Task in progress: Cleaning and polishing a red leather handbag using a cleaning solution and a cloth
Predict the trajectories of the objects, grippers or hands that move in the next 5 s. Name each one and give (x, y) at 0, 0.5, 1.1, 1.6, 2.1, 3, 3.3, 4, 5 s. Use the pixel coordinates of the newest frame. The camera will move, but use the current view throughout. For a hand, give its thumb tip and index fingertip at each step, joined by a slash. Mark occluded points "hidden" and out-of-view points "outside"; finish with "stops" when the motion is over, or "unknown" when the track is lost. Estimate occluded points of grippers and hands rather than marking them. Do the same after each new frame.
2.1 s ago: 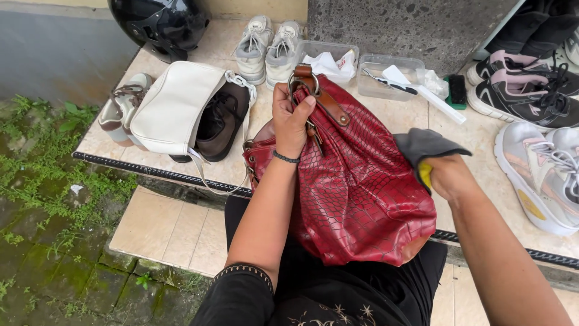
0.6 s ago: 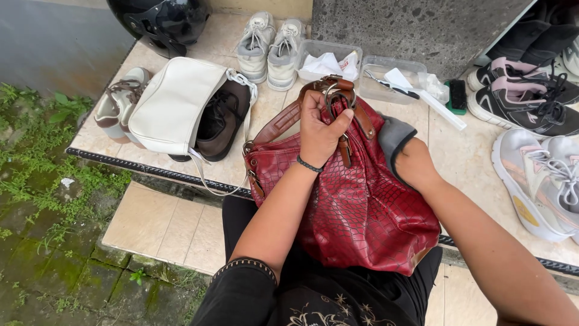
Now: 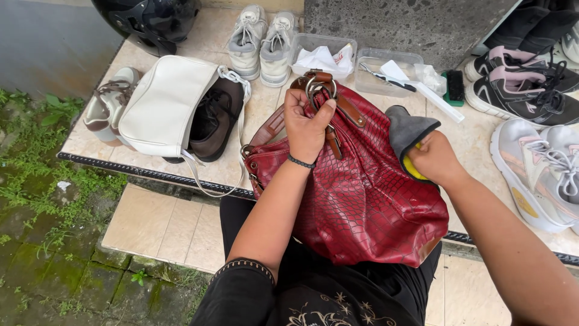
red leather handbag: (356, 183) (356, 178) (353, 179) (339, 175) (331, 177) (335, 182) (334, 182) (332, 170) (327, 176)
yellow and grey cloth: (409, 136) (418, 139) (421, 154) (472, 174) (399, 183) (401, 175) (457, 142) (386, 198) (381, 205)
left hand: (329, 101)/(307, 103) (330, 96)/(306, 101) (328, 96)/(308, 101) (323, 91)/(305, 98) (318, 98)/(303, 107) (324, 103)/(309, 111) stops
right hand: (402, 139)/(403, 145) (422, 144)/(418, 143) (403, 162)/(415, 174) (444, 193)/(436, 175) (388, 218)/(393, 184) (389, 208)/(392, 186) (496, 140)/(469, 125) (406, 172)/(392, 185) (407, 197)/(407, 200)

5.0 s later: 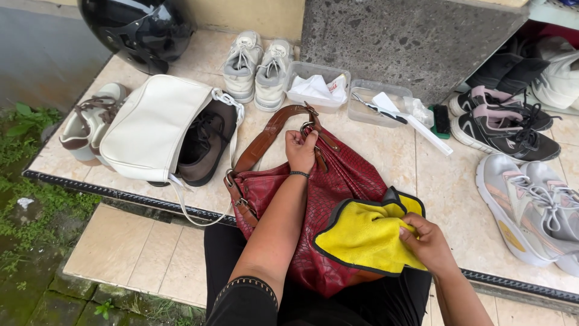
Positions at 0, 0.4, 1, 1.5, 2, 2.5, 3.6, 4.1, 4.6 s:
yellow and grey cloth: (373, 235) (369, 237) (374, 235) (373, 236) (380, 230) (378, 238) (378, 233) (382, 232) (388, 235)
right hand: (398, 228)/(398, 231) (397, 230)/(380, 221) (401, 217)/(385, 221) (398, 225)/(397, 236) (395, 213)/(384, 211) (392, 223)/(380, 232) (380, 224)/(369, 214) (381, 219)/(370, 219) (396, 220)/(387, 228)

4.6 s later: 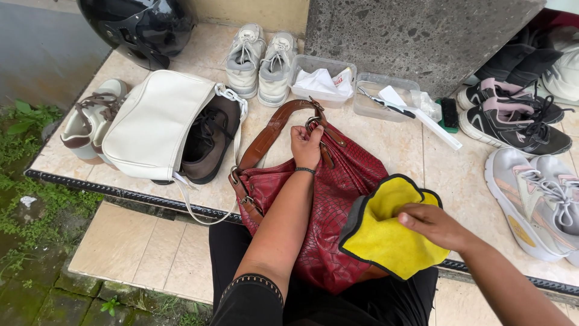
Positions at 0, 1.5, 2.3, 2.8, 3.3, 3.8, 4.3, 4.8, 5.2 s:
right hand: (401, 213)/(391, 221) (402, 192)/(394, 215) (421, 223)/(406, 210) (408, 230)/(407, 211) (406, 220)/(409, 207) (418, 186)/(404, 206) (414, 193)/(397, 213) (386, 208)/(386, 218) (381, 224)/(384, 217)

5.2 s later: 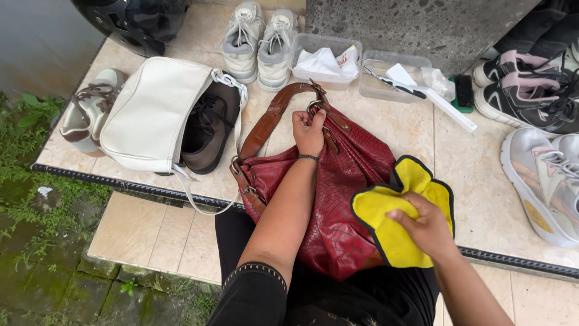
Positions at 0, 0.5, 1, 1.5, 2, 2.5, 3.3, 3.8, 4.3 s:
red leather handbag: (327, 194) (327, 192) (327, 204) (316, 201) (317, 200) (323, 202) (325, 187) (322, 192) (310, 195)
yellow and grey cloth: (403, 213) (411, 209) (415, 211) (409, 211) (415, 220) (426, 224) (424, 216) (413, 219) (413, 213)
left hand: (319, 111)/(306, 118) (329, 108)/(315, 115) (368, 127)/(356, 115) (390, 209)/(378, 206) (391, 215)/(378, 215) (392, 215)/(378, 217) (398, 221)/(385, 207) (398, 215)/(389, 206) (384, 212)/(378, 202)
right hand: (389, 214)/(392, 206) (407, 185)/(403, 189) (423, 193)/(416, 194) (397, 205)/(401, 196) (392, 216)/(401, 203) (396, 217)/(401, 208) (405, 217)/(407, 205) (405, 205)/(411, 202) (441, 195)/(419, 195)

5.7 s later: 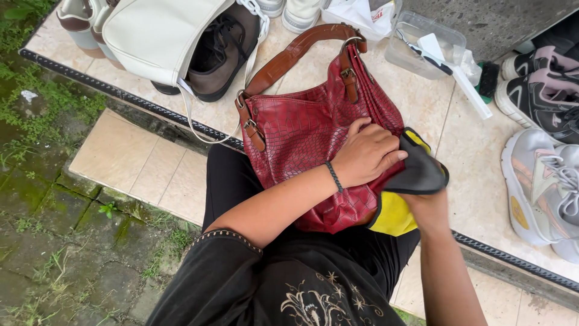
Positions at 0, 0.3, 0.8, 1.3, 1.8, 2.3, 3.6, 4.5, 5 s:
left hand: (404, 154)/(392, 153) (393, 143)/(393, 143) (382, 140)/(392, 134) (372, 146)/(382, 137) (373, 142)/(372, 144) (378, 144)/(376, 145) (374, 141)/(376, 146) (369, 138)/(372, 142) (366, 138)/(369, 139)
right hand: (397, 169)/(401, 162) (429, 158)/(423, 158) (393, 165)/(403, 162) (396, 161)/(405, 145) (381, 164)/(396, 156) (384, 163)/(398, 153) (395, 175)/(408, 159) (408, 169)/(407, 154) (433, 156)/(435, 160)

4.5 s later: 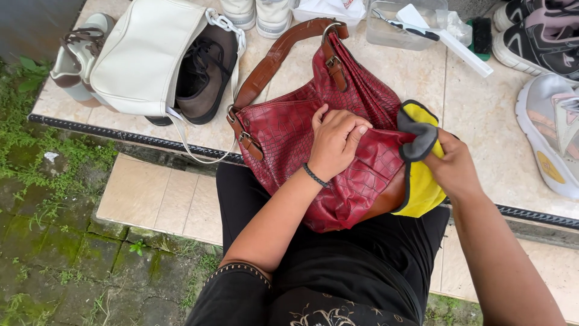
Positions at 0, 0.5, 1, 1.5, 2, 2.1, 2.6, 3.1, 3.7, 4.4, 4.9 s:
red leather handbag: (309, 136) (308, 135) (309, 135) (325, 131) (326, 131) (329, 128) (328, 129) (324, 132) (330, 133) (315, 135) (316, 135)
yellow and grey cloth: (420, 161) (427, 162) (436, 155) (434, 153) (418, 155) (426, 156) (440, 158) (424, 154) (465, 130) (394, 122) (395, 107)
left hand: (364, 126)/(368, 130) (360, 126)/(364, 127) (358, 125)/(362, 126) (428, 175)/(418, 137) (403, 168)/(400, 161) (402, 170)/(400, 163) (395, 182)/(380, 176) (406, 187)/(382, 173) (406, 188)/(379, 178) (398, 177)/(383, 173) (397, 176)/(382, 173)
right hand: (413, 149)/(409, 134) (438, 130)/(441, 134) (442, 128)/(435, 129) (432, 150)/(437, 139) (413, 172)/(413, 159) (432, 155)/(429, 149) (469, 153)/(469, 147) (425, 181)/(427, 162) (497, 105)/(480, 95) (393, 155)/(389, 146) (361, 122)/(348, 117)

